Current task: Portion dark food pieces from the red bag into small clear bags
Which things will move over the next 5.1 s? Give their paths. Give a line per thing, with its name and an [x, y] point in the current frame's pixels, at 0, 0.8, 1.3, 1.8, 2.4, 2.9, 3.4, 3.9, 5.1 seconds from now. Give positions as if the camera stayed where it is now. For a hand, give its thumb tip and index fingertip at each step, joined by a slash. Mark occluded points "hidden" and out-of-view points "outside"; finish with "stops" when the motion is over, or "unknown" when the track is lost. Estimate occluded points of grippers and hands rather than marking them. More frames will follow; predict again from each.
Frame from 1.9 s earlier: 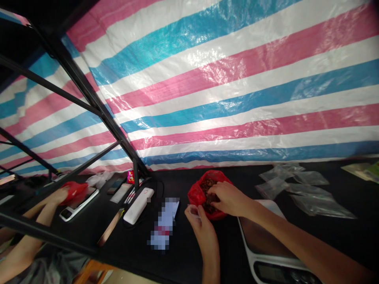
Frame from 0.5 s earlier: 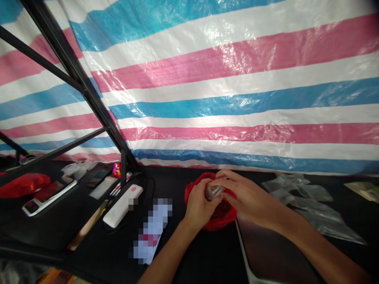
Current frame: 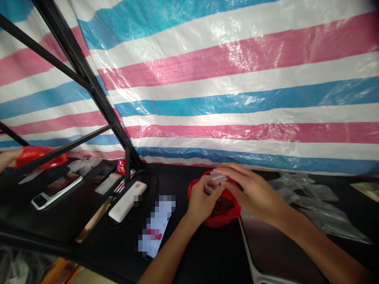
small clear zip bag: [210, 186] [193, 177] [203, 184] [202, 183] [203, 183] [204, 184] [194, 180] [210, 188] [200, 188]
small clear plastic scoop: [219, 178] [227, 194] [225, 187] [222, 189] [222, 186] [218, 194] [219, 192] [220, 185] [220, 201]
left hand: [221, 184]/[217, 183] [200, 175]/[196, 179] [206, 186]/[206, 186] [209, 183]/[208, 183] [210, 184]/[210, 181] [211, 183]/[210, 182] [202, 176]/[198, 173] [218, 190]/[215, 187] [204, 191]/[201, 188]
right hand: [226, 180]/[213, 172] [234, 195]/[222, 193] [232, 189]/[226, 187] [228, 192]/[223, 187] [226, 191]/[222, 186] [226, 198]/[216, 193] [223, 197]/[215, 192] [226, 187]/[216, 181] [226, 204]/[219, 198]

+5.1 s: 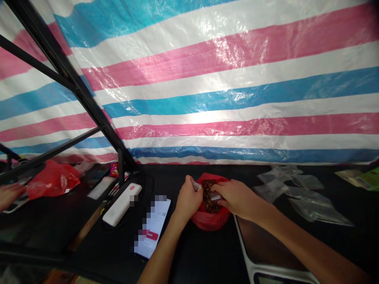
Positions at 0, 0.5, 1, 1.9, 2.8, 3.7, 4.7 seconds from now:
small clear zip bag: [195, 185] [196, 185] [195, 183] [195, 181] [203, 185] [195, 181] [201, 177]
small clear plastic scoop: [215, 196] [217, 199] [213, 192] [214, 184] [212, 182] [210, 185] hidden
left hand: [199, 188]/[196, 185] [200, 190]/[197, 185] [203, 187]/[199, 184] [198, 182]/[199, 181] [212, 187]/[211, 184] [202, 180]/[198, 176] [208, 183]/[200, 171]
right hand: [220, 200]/[214, 194] [223, 203]/[219, 198] [215, 196]/[213, 191] [220, 189]/[213, 184] [217, 184]/[207, 180] [213, 189]/[203, 182] [214, 179]/[209, 180]

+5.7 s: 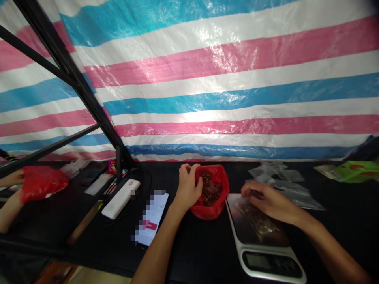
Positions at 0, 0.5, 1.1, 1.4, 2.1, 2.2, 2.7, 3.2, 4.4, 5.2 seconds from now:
small clear zip bag: [256, 218] [258, 218] [258, 218] [260, 220] [223, 185] [215, 182] [199, 177] [198, 177] [232, 209] [253, 216]
left hand: [199, 179]/[200, 166] [196, 177]/[199, 169] [192, 174]/[194, 168] [195, 174]/[199, 170] [228, 188]/[227, 183] [218, 184]/[216, 176] [199, 180]/[203, 173] [199, 178]/[201, 170] [220, 187]/[230, 192] [218, 191]/[225, 191]
right hand: [249, 198]/[244, 201] [259, 180]/[254, 187] [256, 194]/[244, 193] [252, 194]/[251, 199] [244, 189]/[238, 179] [244, 186]/[239, 174] [242, 183]/[238, 172] [241, 184]/[236, 175] [236, 196]/[232, 190] [250, 183]/[245, 180]

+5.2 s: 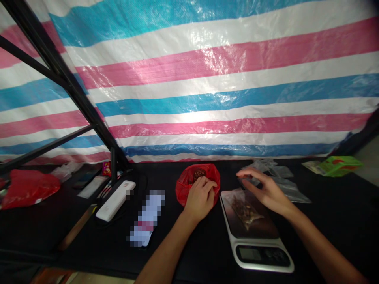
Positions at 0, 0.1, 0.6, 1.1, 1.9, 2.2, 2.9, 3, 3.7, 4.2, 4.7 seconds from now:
small clear zip bag: [245, 210] [245, 210] [245, 210] [229, 197] [191, 175] [191, 178] [200, 177] [208, 183] [251, 209] [251, 214] [251, 214]
left hand: [212, 188]/[218, 188] [211, 188]/[219, 189] [210, 188]/[218, 188] [224, 194]/[221, 181] [190, 177]/[190, 176] [186, 181]/[190, 172] [204, 180]/[201, 179] [217, 188]/[212, 185] [211, 184]/[214, 177] [207, 182]/[214, 181] [207, 182]/[215, 184]
right hand: [241, 179]/[237, 177] [240, 179]/[236, 178] [237, 181]/[233, 183] [237, 185]/[236, 185] [235, 185]/[232, 182] [233, 185]/[230, 183] [232, 189]/[225, 184] [230, 192]/[224, 182] [236, 189]/[239, 196] [240, 179]/[236, 183] [238, 182]/[235, 186]

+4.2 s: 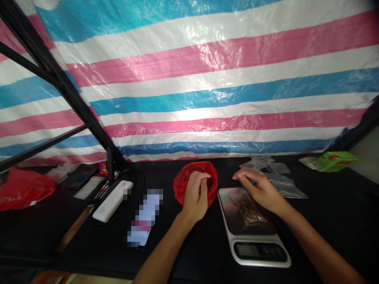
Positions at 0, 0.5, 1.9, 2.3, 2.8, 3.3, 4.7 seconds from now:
small clear zip bag: [249, 210] [249, 210] [199, 174] [188, 175] [189, 175] [190, 171] [224, 192]
left hand: [204, 179]/[212, 178] [205, 180]/[212, 181] [204, 176]/[204, 173] [186, 179]/[187, 171] [187, 178]/[190, 175] [191, 174]/[191, 170] [228, 200]/[225, 187]
right hand: [237, 176]/[234, 180] [236, 179]/[233, 182] [236, 180]/[232, 175] [235, 179]/[231, 178] [235, 179]/[230, 179] [234, 180]/[229, 181] [235, 187]/[234, 189]

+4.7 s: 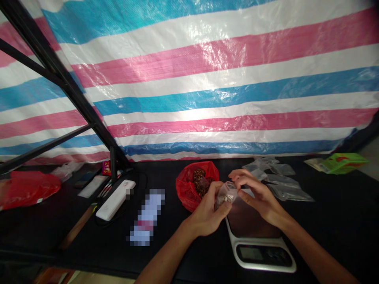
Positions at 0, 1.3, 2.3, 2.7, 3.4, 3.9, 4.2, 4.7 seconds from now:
small clear zip bag: [226, 195] [249, 212] [227, 194] [197, 174] [190, 178] stops
left hand: [231, 203]/[227, 190] [205, 185]/[209, 177] [235, 206]/[231, 187] [195, 181]/[196, 173] [188, 181]/[186, 179] [189, 180]/[188, 181] [188, 182]/[188, 181] [191, 180]/[190, 182]
right hand: [238, 191]/[237, 193] [242, 182]/[236, 186] [239, 193]/[237, 196] [242, 184]/[238, 183] [237, 187]/[232, 189] [236, 187]/[232, 189] [236, 187]/[232, 189] [234, 188]/[231, 193]

